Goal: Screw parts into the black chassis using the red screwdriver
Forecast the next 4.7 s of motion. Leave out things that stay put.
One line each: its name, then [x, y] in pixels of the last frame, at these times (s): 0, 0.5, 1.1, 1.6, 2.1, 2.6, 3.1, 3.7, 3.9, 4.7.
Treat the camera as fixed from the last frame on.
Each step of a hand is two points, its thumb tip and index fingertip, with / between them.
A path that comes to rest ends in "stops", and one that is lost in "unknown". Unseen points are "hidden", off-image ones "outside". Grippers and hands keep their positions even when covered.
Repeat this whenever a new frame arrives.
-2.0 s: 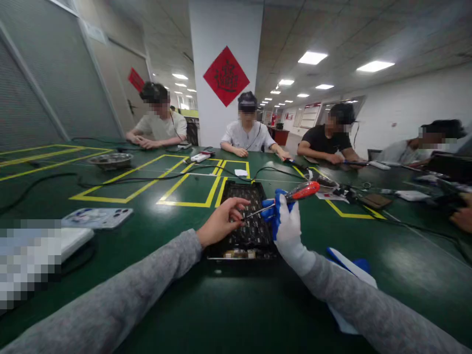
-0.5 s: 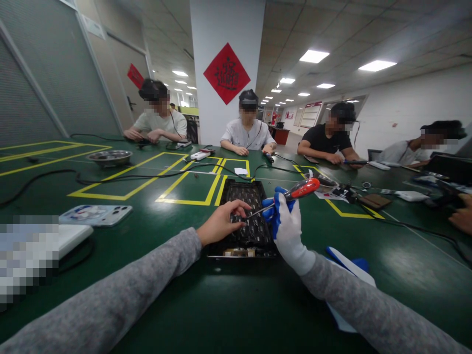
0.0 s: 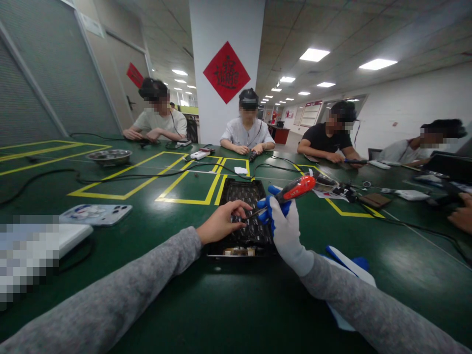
red-handled screwdriver: [285, 197] [289, 196] [280, 197] [277, 197] [280, 197] [280, 196] [262, 192] stops
left hand: [246, 225]/[251, 210] [250, 229]/[253, 211] [251, 224]/[252, 241] [250, 228]/[254, 244] [249, 226]/[253, 243] [257, 238]/[254, 233] [255, 235]/[254, 234] [256, 239]/[257, 238] stops
right hand: [273, 199]/[275, 188] [282, 197]/[281, 190] [276, 198]/[271, 198] [273, 199]/[268, 199] [277, 198]/[271, 198] [275, 195]/[272, 195] [262, 199]/[257, 192] [262, 200]/[258, 199] stops

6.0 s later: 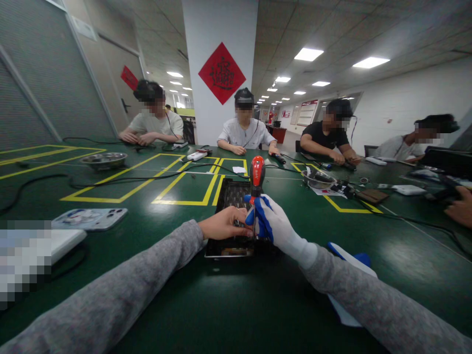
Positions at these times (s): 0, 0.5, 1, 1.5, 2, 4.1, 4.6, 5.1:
red-handled screwdriver: [256, 192] [260, 192] [259, 193] [259, 192] [260, 193] [267, 190] [267, 191] [263, 191]
right hand: [259, 198]/[253, 204] [260, 198]/[255, 205] [260, 198]/[256, 205] [260, 198]/[255, 203] [260, 198]/[255, 205] [268, 194]/[258, 195] [266, 194]/[260, 196] [266, 195]/[257, 199]

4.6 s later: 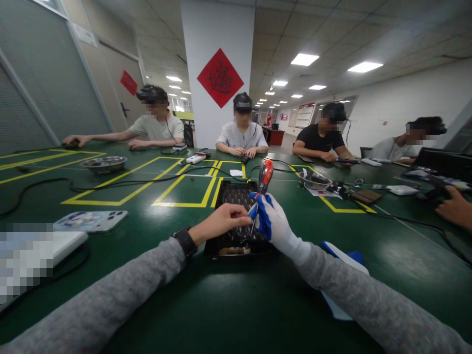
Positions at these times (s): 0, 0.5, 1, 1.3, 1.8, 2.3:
red-handled screwdriver: [262, 193] [258, 192] [255, 193] [256, 192] [266, 180] [186, 204]
left hand: [252, 222]/[249, 227] [251, 235]/[249, 236] [250, 236]/[252, 237] [249, 236]/[250, 237] [234, 198]/[245, 205] [190, 179]/[194, 175]
right hand: [261, 195]/[256, 197] [260, 196]/[252, 200] [257, 198]/[251, 201] [258, 197]/[251, 199] [267, 180]/[257, 186] [252, 205]/[253, 209]

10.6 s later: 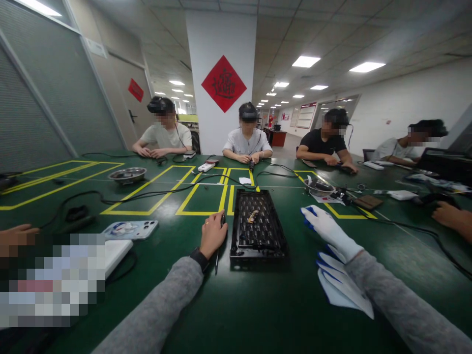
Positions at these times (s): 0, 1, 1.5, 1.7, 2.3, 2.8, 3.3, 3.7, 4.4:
red-handled screwdriver: [220, 241] [219, 238] [220, 233] [221, 231] [222, 223] [240, 211] [285, 207] [281, 213] hidden
right hand: [303, 211]/[302, 217] [281, 203]/[280, 210] [273, 216]/[274, 211] [273, 209]/[274, 204] [253, 213]/[253, 211] [241, 203]/[240, 199] [280, 209]/[284, 213] [281, 213]/[282, 209] [256, 218]/[259, 207]

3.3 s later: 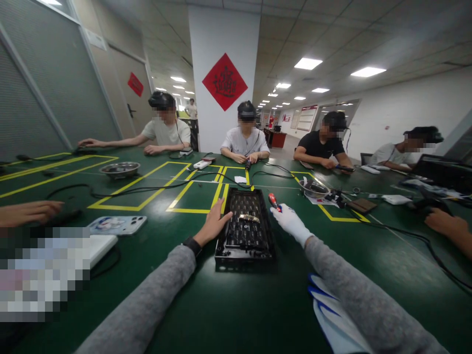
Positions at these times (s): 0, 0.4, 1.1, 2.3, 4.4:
left hand: [231, 213]/[226, 197] [224, 218]/[228, 203] [224, 217]/[232, 207] [219, 210]/[211, 197] [216, 223]/[217, 205]
right hand: [271, 209]/[275, 213] [272, 212]/[274, 209] [247, 217]/[251, 206] [249, 213]/[255, 198] [255, 215]/[260, 203]

